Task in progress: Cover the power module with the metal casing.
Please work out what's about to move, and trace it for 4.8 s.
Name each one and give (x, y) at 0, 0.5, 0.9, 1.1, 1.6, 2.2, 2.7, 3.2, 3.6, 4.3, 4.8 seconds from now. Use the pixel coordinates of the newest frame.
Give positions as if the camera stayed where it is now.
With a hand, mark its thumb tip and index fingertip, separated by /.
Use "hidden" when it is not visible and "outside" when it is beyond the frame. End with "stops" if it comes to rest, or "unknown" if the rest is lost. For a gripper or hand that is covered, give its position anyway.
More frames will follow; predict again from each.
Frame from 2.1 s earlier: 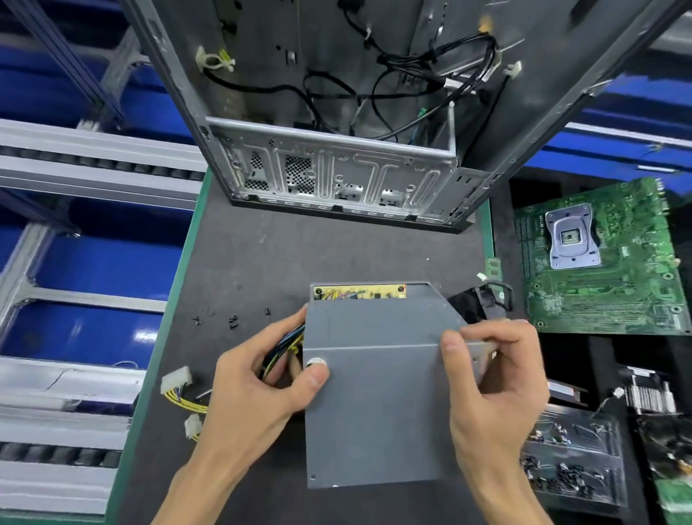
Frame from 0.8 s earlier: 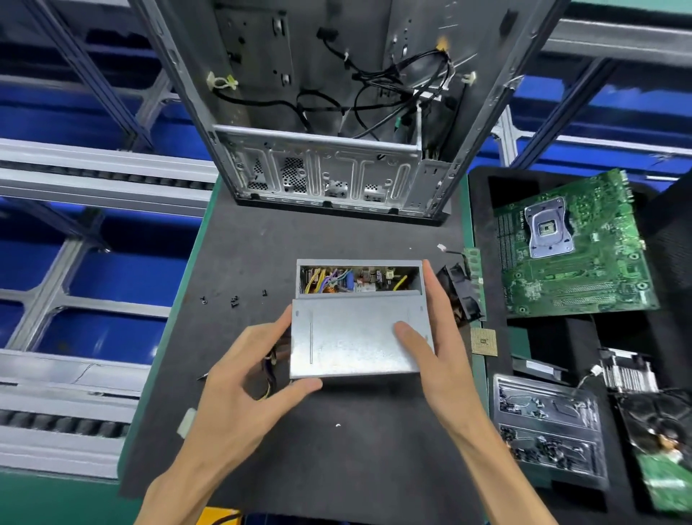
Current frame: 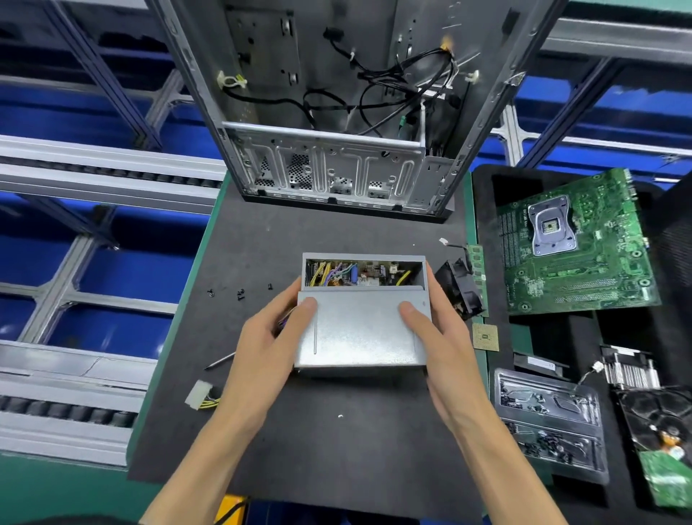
gray metal casing cover: (362, 329) (362, 328) (361, 328) (360, 328) (362, 327) (359, 327) (362, 323) (336, 319) (327, 354) (305, 341) (297, 333)
power supply module with cables: (362, 275) (364, 274) (367, 274) (369, 274) (365, 274) (363, 273) (363, 269) (402, 322) (403, 368) (373, 360) (368, 352)
left hand: (311, 302)/(317, 276) (311, 295)/(308, 283) (344, 256)/(320, 239) (351, 260)/(337, 266) (338, 279)/(316, 233) (332, 386)/(305, 244) (330, 369)/(307, 248) (303, 254)/(304, 257) (301, 275)/(315, 306) (276, 260)/(292, 299) (269, 259)/(283, 296)
right hand: (398, 311)/(415, 260) (400, 309)/(418, 269) (398, 304)/(418, 263) (401, 306)/(418, 262) (400, 303)/(423, 253) (400, 311)/(419, 259) (393, 319)/(426, 260) (416, 278)/(426, 240) (410, 306)/(413, 273) (424, 298)/(402, 300) (423, 290)/(400, 293)

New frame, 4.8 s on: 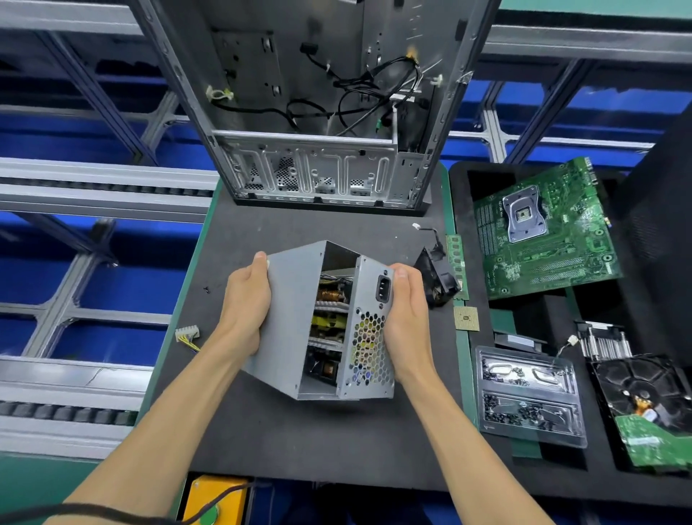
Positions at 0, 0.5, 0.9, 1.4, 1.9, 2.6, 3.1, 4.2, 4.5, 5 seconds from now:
gray metal casing cover: (288, 319) (274, 295) (280, 305) (276, 308) (280, 318) (330, 318) (345, 311) (344, 311) (341, 301) (345, 309)
power supply module with cables: (353, 330) (341, 329) (343, 325) (340, 325) (350, 323) (379, 336) (347, 392) (347, 380) (343, 372) (342, 373)
left hand: (258, 252)/(273, 285) (260, 258)/(262, 278) (272, 251)/(279, 287) (268, 253)/(271, 284) (258, 254)/(268, 287) (296, 240)/(295, 277) (296, 244)/(292, 268) (311, 396)/(305, 362) (299, 369)/(297, 361) (302, 379)/(313, 370)
right hand: (399, 271)/(379, 275) (399, 271)/(382, 276) (400, 270)/(382, 273) (398, 270)/(380, 274) (402, 271)/(384, 274) (415, 293)/(392, 290) (407, 273)/(390, 290) (392, 268)/(385, 259) (390, 265)/(384, 246) (391, 271)/(380, 259)

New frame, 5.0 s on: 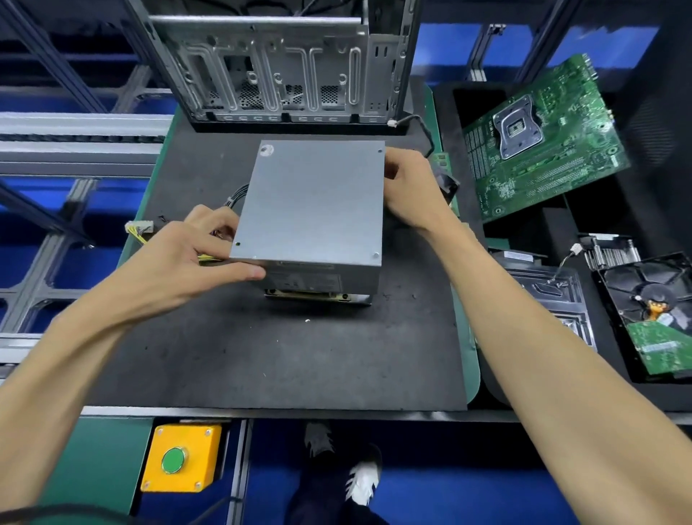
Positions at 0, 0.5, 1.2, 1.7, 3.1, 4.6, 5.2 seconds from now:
gray metal casing cover: (314, 209) (313, 216) (311, 222) (278, 210) (320, 170) (320, 245) (319, 270)
power supply module with cables: (319, 297) (313, 299) (308, 306) (312, 272) (325, 229) (316, 331) (317, 342)
left hand: (261, 277)/(275, 269) (256, 284)/(273, 266) (239, 251)/(252, 245) (206, 235)/(249, 234) (276, 257)/(229, 105) (275, 324)/(259, 252) (287, 268)/(282, 250)
right hand: (367, 175)/(355, 164) (362, 177)/(349, 169) (366, 238)/(375, 218) (429, 163)/(363, 169) (396, 151)/(369, 136) (369, 250)/(360, 199) (357, 221)/(360, 205)

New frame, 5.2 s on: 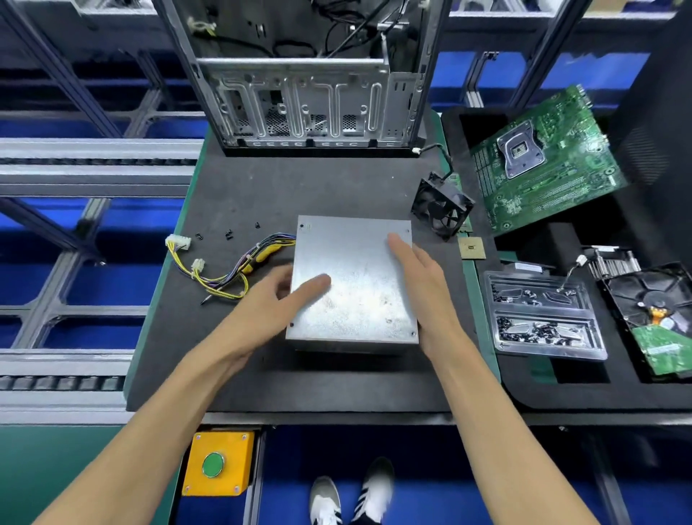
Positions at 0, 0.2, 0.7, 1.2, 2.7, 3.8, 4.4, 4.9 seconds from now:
gray metal casing cover: (353, 281) (354, 279) (350, 263) (365, 258) (343, 263) (347, 257) (350, 258) (352, 248)
power supply module with cables: (353, 347) (351, 312) (349, 211) (374, 216) (353, 217) (355, 213) (354, 216) (351, 207)
left hand: (329, 280)/(316, 265) (328, 285)/(325, 255) (291, 294)/(282, 291) (432, 274)/(367, 197) (302, 221)/(304, 222) (321, 306)/(316, 211) (313, 310)/(315, 213) (321, 299)/(310, 201)
right hand: (387, 238)/(387, 223) (381, 233)/(396, 226) (372, 308)/(409, 215) (372, 311)/(410, 215) (395, 240)/(383, 231) (368, 306)/(391, 211) (373, 305)/(392, 223) (375, 280)/(396, 205)

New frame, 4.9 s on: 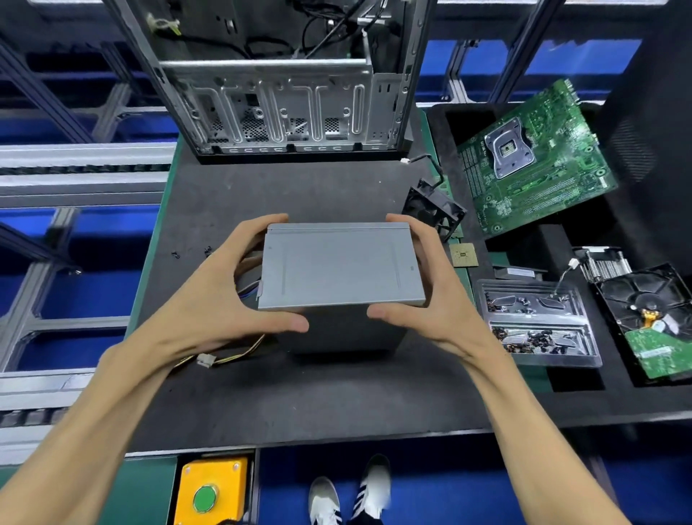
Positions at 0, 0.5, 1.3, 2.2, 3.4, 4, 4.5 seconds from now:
gray metal casing cover: (342, 273) (350, 278) (378, 281) (353, 296) (353, 309) (364, 314) (367, 314)
power supply module with cables: (338, 228) (340, 221) (320, 294) (355, 333) (353, 324) (363, 329) (360, 328)
left hand: (311, 332)/(294, 222) (326, 302)/(294, 229) (353, 261)/(335, 228) (307, 188)/(310, 186) (327, 276)/(302, 264) (327, 248)/(333, 262) (333, 244)/(334, 258)
right hand: (368, 308)/(387, 222) (379, 234)/(381, 207) (409, 198)/(377, 222) (374, 215)/(405, 215) (299, 191)/(319, 218) (260, 198)/(309, 268) (286, 186)/(305, 241)

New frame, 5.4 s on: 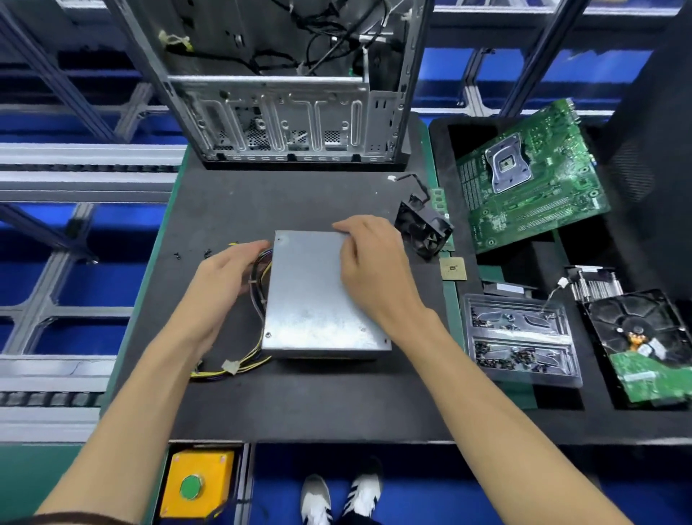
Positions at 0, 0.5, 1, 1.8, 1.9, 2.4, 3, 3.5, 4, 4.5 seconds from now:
power supply module with cables: (319, 325) (327, 322) (316, 321) (327, 304) (330, 306) (303, 286) stops
left hand: (260, 247)/(279, 242) (297, 273)/(282, 244) (297, 266)/(283, 242) (291, 263)/(287, 246) (293, 264)/(279, 243) (454, 310)/(469, 310) (491, 303)/(505, 302) (560, 318)/(559, 310) (553, 309)/(543, 307) (549, 306)/(543, 304)
right hand: (353, 242)/(341, 225) (359, 259)/(371, 233) (358, 262)/(367, 233) (360, 282)/(372, 243) (360, 283)/(374, 247) (563, 286)/(550, 280) (598, 291)/(583, 289) (601, 291)/(591, 288) (596, 288)/(582, 285) (593, 286)/(585, 284)

